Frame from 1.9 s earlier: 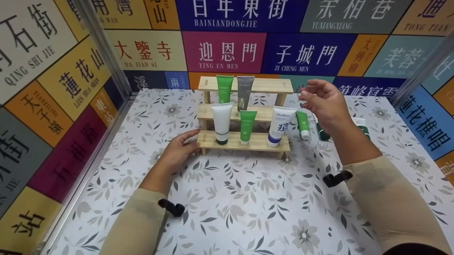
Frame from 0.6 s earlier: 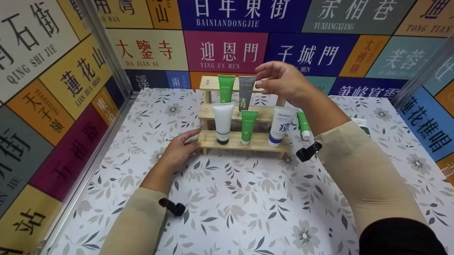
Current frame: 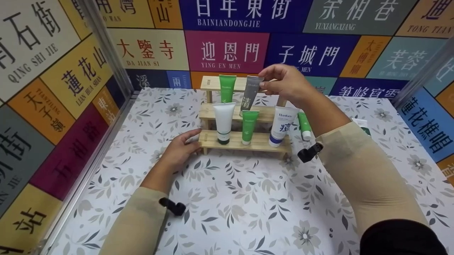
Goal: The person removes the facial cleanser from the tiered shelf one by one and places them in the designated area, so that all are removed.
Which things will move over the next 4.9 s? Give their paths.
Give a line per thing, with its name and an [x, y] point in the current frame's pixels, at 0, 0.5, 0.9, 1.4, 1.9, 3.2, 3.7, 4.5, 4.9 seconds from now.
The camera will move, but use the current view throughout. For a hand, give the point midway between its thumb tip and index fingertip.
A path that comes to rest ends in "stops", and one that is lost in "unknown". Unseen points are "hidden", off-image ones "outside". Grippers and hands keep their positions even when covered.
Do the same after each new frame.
gray cleanser tube: [250, 93] [265, 92] [286, 92] [311, 101] [316, 125] [304, 158] stops
right hand: [264, 79] [280, 78] [300, 77] [327, 83] [330, 107] [312, 134] [311, 137] [311, 142] [310, 145]

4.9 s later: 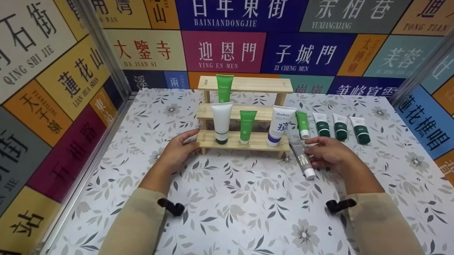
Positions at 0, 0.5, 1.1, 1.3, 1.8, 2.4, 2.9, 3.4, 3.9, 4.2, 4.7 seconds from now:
green cleanser tube: [224, 89] [224, 89] [224, 89] [224, 89] [224, 89] [224, 89] [224, 89] [224, 90] [229, 90] [244, 90] [278, 87]
right hand: [308, 144] [311, 136] [313, 112] [310, 106] [300, 84] [272, 71] [249, 71] [235, 77] [240, 77] [253, 73] [291, 68]

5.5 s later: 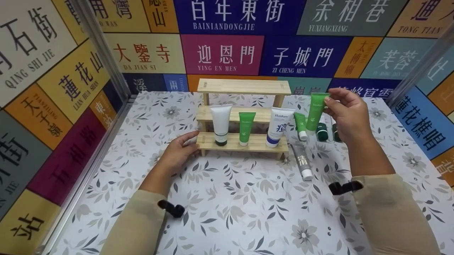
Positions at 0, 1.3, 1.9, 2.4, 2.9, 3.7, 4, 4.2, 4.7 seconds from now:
green cleanser tube: [316, 113] [330, 151] [324, 160] [321, 160] stops
right hand: [331, 92] [342, 129] [331, 137] [329, 139] [328, 140] [327, 140] [326, 135] [323, 131] [311, 122]

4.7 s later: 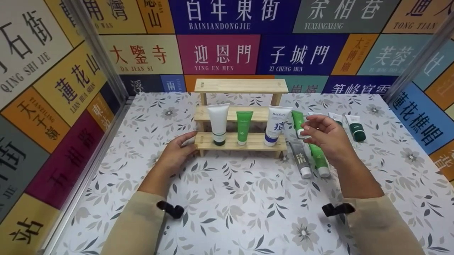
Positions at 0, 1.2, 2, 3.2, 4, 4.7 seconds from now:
white and blue cleanser tube: [277, 126] [276, 125] [277, 126] [325, 136] [345, 149] [343, 158]
right hand: [309, 120] [289, 108] [289, 109] [341, 113] [356, 123] [348, 131]

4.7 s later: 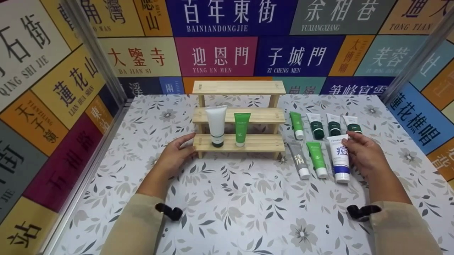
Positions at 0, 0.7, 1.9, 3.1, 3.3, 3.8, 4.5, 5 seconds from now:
right hand: [346, 132] [344, 135] [350, 135] [292, 123] [283, 121] [266, 117] [252, 114] [256, 115]

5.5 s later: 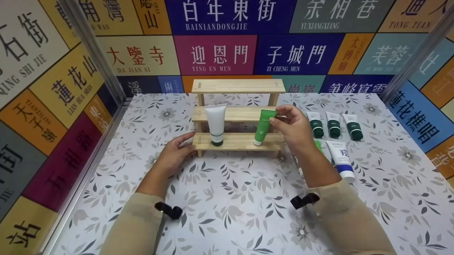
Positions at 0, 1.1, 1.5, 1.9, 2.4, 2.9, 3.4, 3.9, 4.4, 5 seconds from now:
green cleanser tube: [263, 127] [330, 134] [352, 137] [361, 146] [363, 152] [360, 155] [357, 157] stops
right hand: [277, 112] [343, 113] [365, 114] [371, 123] [371, 129] [364, 132] [360, 134] [363, 136] [362, 127] [340, 121]

